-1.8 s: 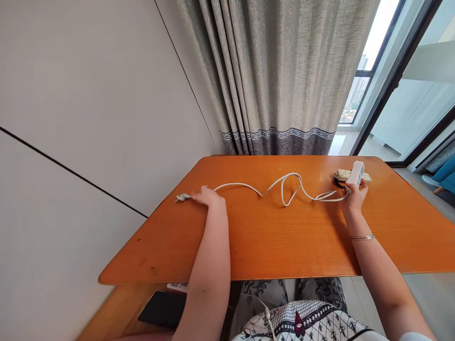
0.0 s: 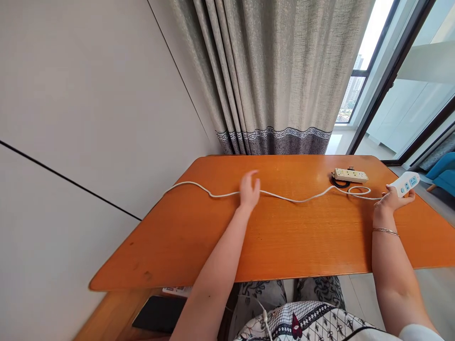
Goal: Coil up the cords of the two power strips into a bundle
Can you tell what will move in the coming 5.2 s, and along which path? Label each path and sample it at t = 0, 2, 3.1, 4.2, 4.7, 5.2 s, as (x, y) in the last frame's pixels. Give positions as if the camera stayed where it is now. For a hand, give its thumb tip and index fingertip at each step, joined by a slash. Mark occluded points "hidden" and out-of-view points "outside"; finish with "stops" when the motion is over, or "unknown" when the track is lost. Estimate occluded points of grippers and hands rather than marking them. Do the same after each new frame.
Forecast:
white power strip with white cord: (405, 183) (412, 192) (402, 192) stops
cream power strip with black cord: (350, 175) (350, 175) (340, 176) (385, 179) (417, 206) (426, 207)
left hand: (257, 180)/(258, 172) (244, 187)/(245, 189) (265, 187)/(267, 185) (250, 173)/(242, 156) (210, 164)/(223, 159) (202, 168)/(216, 167)
right hand: (387, 187)/(408, 190) (381, 184)/(396, 176) (333, 179)/(333, 168) (367, 182)/(387, 162) (406, 206)/(408, 193) (418, 208)/(406, 202)

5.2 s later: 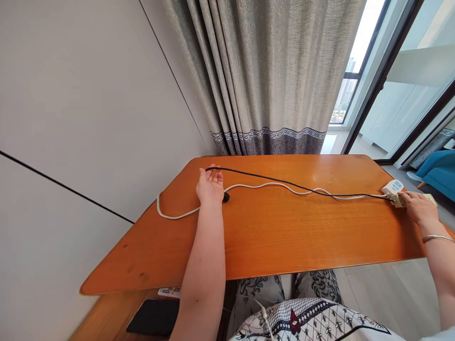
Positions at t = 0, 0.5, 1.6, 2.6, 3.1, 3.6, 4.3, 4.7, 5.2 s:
white power strip with white cord: (393, 189) (393, 189) (393, 189) (367, 194) (310, 196) (316, 198) (297, 198) (275, 199) (274, 191)
cream power strip with black cord: (412, 200) (408, 199) (409, 200) (382, 205) (357, 207) (327, 212) (305, 213) (285, 215) (266, 203)
left hand: (198, 168)/(212, 167) (215, 170)/(221, 171) (258, 193)/(262, 182) (260, 185)/(260, 188) (306, 207)/(304, 188) (297, 196)/(295, 202) (280, 196)/(273, 202) (260, 174)/(257, 181) (236, 141)/(241, 150)
right hand: (407, 202)/(396, 198) (403, 198)/(392, 199) (300, 199)/(295, 194) (304, 118)/(313, 133) (280, 82)/(280, 104) (330, 71)/(331, 91) (376, 128)/(374, 132) (352, 140)/(352, 144) (321, 159)/(316, 158)

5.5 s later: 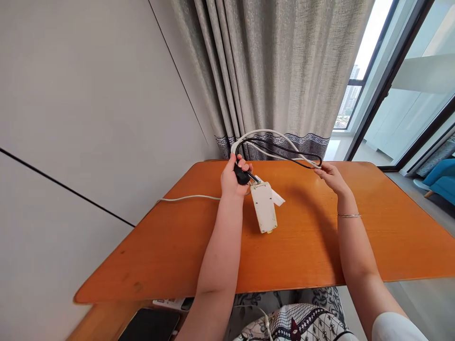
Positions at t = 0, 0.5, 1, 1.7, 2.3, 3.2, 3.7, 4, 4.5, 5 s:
cream power strip with black cord: (264, 207) (268, 203) (267, 204) (270, 206) (269, 211) (267, 218) (263, 214) (266, 211) (259, 212) (261, 214)
left hand: (233, 151)/(238, 158) (248, 151)/(251, 161) (249, 152)/(252, 159) (253, 154)/(267, 167) (319, 236)/(321, 207) (292, 193)/(289, 194) (285, 185)/(285, 185) (286, 181)/(276, 173) (300, 190)/(297, 189) (298, 189)/(295, 195)
right hand: (313, 170)/(313, 171) (326, 157)/(326, 156) (327, 161)/(327, 154) (299, 205)/(305, 215) (341, 160)/(330, 175) (309, 174)/(299, 164) (296, 181)/(293, 175) (297, 178)/(296, 166) (298, 177)/(302, 162) (299, 171)/(298, 168)

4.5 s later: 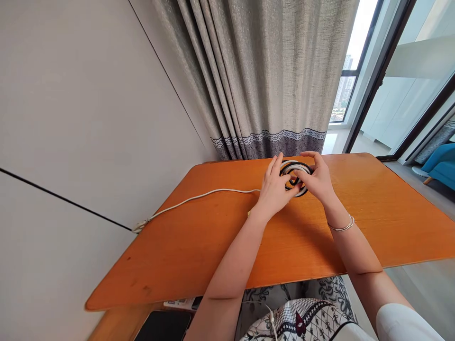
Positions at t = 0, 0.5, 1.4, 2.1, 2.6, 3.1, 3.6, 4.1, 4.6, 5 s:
white power strip with white cord: hidden hidden (279, 218) hidden hidden hidden (280, 228) (294, 234) (296, 225) (297, 226)
cream power strip with black cord: (260, 209) (261, 211) (262, 218) (265, 220) (270, 239) (275, 246) (287, 248) (310, 234) (310, 223) (312, 226)
left hand: (298, 184)/(296, 184) (297, 184)/(294, 190) (301, 190)/(299, 194) (283, 183)/(282, 171) (261, 190)/(285, 183) (278, 195)/(288, 171) (283, 185)/(285, 169) (284, 175)/(281, 167) (304, 201)/(289, 163) (302, 197)/(287, 169)
right hand: (296, 172)/(299, 156) (297, 165)/(295, 163) (309, 189)/(302, 188) (292, 183)/(287, 189) (289, 195)/(286, 197) (299, 180)/(289, 189) (295, 176)/(288, 179) (299, 167)/(297, 171) (306, 163)/(302, 166) (310, 166)/(303, 166)

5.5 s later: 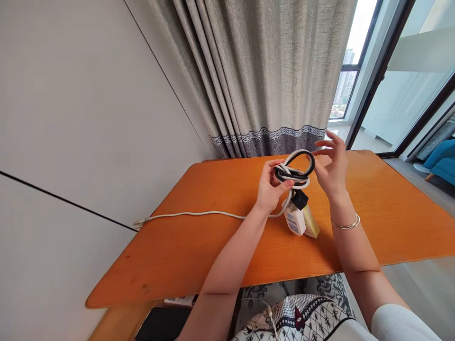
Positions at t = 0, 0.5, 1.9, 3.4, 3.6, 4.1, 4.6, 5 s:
white power strip with white cord: (295, 219) (299, 213) (299, 205) (287, 220) (282, 211) (278, 212) (279, 206) (281, 203)
cream power strip with black cord: (310, 221) (314, 215) (311, 202) (298, 204) (294, 204) (252, 220) (255, 210) (265, 203)
left hand: (293, 183)/(281, 165) (298, 183)/(285, 163) (171, 167)/(178, 169) (270, 164)/(271, 174) (258, 157)/(261, 168) (225, 149)/(235, 161) (235, 148)/(263, 154) (287, 192)/(272, 173)
right hand: (313, 152)/(312, 141) (304, 151)/(296, 166) (314, 151)/(303, 160) (282, 177)/(284, 163) (285, 173)/(289, 161) (262, 203)/(262, 182) (268, 180)/(276, 172) (280, 178)/(286, 180)

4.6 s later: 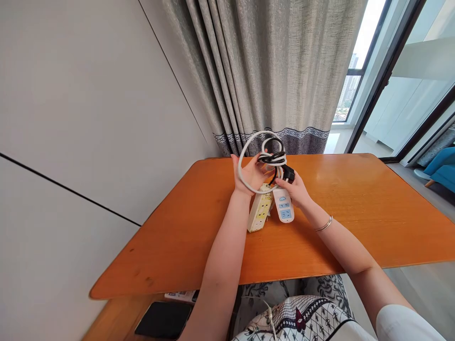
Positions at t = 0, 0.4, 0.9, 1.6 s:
white power strip with white cord: (284, 205) (284, 203) (274, 204) (205, 202)
cream power strip with black cord: (260, 208) (268, 202) (254, 203) (180, 217)
left hand: (244, 147)/(269, 153) (290, 192)/(276, 172) (282, 204)/(274, 189) (216, 199)/(196, 189)
right hand: (275, 179)/(281, 172) (284, 178)/(289, 180) (281, 184)/(285, 181) (278, 191)/(278, 186)

